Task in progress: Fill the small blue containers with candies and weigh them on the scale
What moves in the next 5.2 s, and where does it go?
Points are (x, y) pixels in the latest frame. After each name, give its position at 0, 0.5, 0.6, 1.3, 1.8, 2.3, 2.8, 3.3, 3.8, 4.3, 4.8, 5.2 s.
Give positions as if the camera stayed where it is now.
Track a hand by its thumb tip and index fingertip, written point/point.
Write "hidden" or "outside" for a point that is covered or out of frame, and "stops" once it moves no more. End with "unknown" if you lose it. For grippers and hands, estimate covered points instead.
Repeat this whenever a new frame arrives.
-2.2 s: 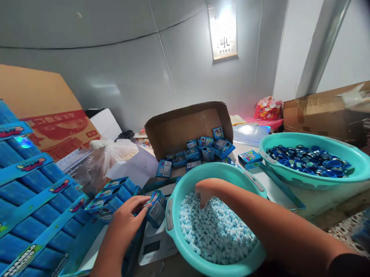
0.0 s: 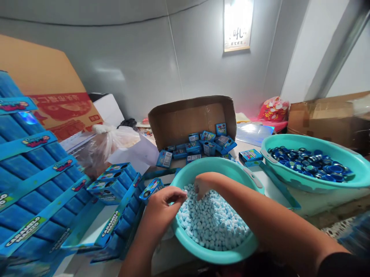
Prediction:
left hand: (184, 196)/(185, 196) (149, 185)/(146, 184) (149, 186)/(146, 185) (151, 190)/(149, 188) (159, 182)/(155, 174) (167, 195)/(164, 192) (202, 232)/(207, 231) (202, 229)/(212, 229) (195, 213)/(202, 215) (144, 193)/(150, 190) (148, 193)/(152, 189) (146, 200)/(149, 192)

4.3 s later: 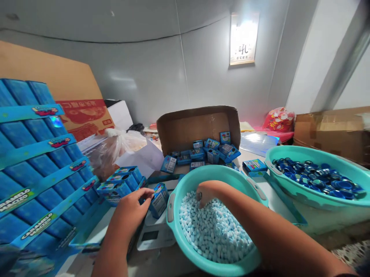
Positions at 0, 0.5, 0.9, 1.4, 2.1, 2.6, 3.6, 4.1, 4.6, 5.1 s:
left hand: (150, 197)/(155, 194) (154, 197)/(157, 194) (152, 204)/(155, 197) (193, 245)/(170, 223) (177, 236)/(178, 228) (181, 224)/(186, 221) (214, 234)/(223, 233) (159, 182)/(161, 179) (146, 187)/(147, 183) (154, 189)/(154, 189)
right hand: (202, 211)/(198, 204) (203, 210)/(198, 203) (203, 208)/(199, 200) (202, 209)/(200, 200) (208, 210)/(204, 202) (209, 203)/(207, 203) (210, 207)/(207, 202) stops

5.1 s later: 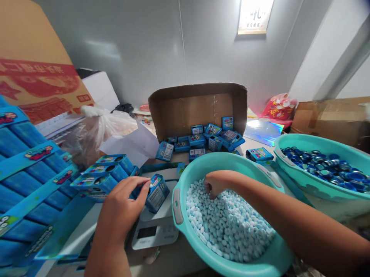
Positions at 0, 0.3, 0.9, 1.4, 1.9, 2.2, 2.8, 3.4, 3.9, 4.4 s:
small blue candy container: (156, 193) (156, 193) (156, 193) (156, 193) (156, 193) (156, 193) (156, 193) (156, 191) (152, 194) (86, 207)
left hand: (149, 184)/(149, 182) (149, 183)/(149, 179) (157, 183)/(156, 182) (154, 181)/(152, 187) (148, 179)/(144, 190) (146, 179)/(144, 185) (136, 178)/(139, 184) (160, 187)/(154, 176) (154, 195)/(151, 182) (81, 186)/(52, 196)

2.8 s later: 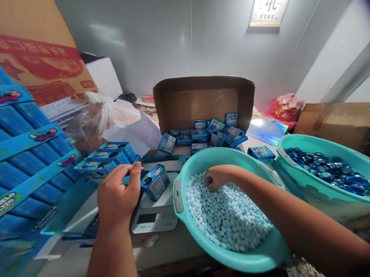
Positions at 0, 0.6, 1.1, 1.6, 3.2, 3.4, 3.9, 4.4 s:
small blue candy container: (156, 182) (157, 180) (154, 183) (91, 189) (89, 183) stops
left hand: (140, 165)/(143, 172) (162, 177)/(157, 166) (156, 183)/(154, 171) (87, 168)/(59, 176) (113, 184)/(83, 188) (112, 186)/(87, 195) (115, 192)/(108, 206) unknown

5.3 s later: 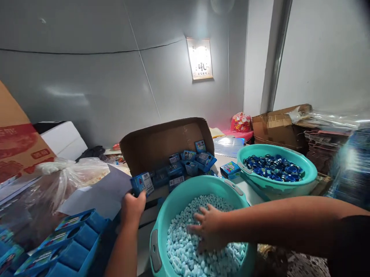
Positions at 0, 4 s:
small blue candy container: (142, 184) (162, 209)
left hand: (147, 190)/(143, 192) (169, 198)/(164, 194)

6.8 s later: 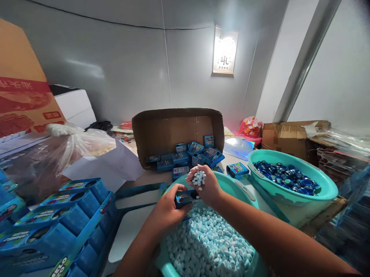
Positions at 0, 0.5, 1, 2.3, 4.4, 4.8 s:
small blue candy container: (187, 201) (187, 201) (185, 199) (179, 196) (179, 192) (180, 192)
handful of pale blue candies: (199, 178) (199, 183) (196, 189) hidden hidden hidden
left hand: (194, 204)/(189, 193) (194, 202)/(189, 192) (193, 200)/(187, 192) (184, 192)/(176, 183) stops
right hand: (197, 167)/(195, 171) (197, 166)/(192, 172) (199, 159)/(184, 177) (182, 179)/(180, 177) (174, 254)/(172, 215) (178, 246)/(179, 228)

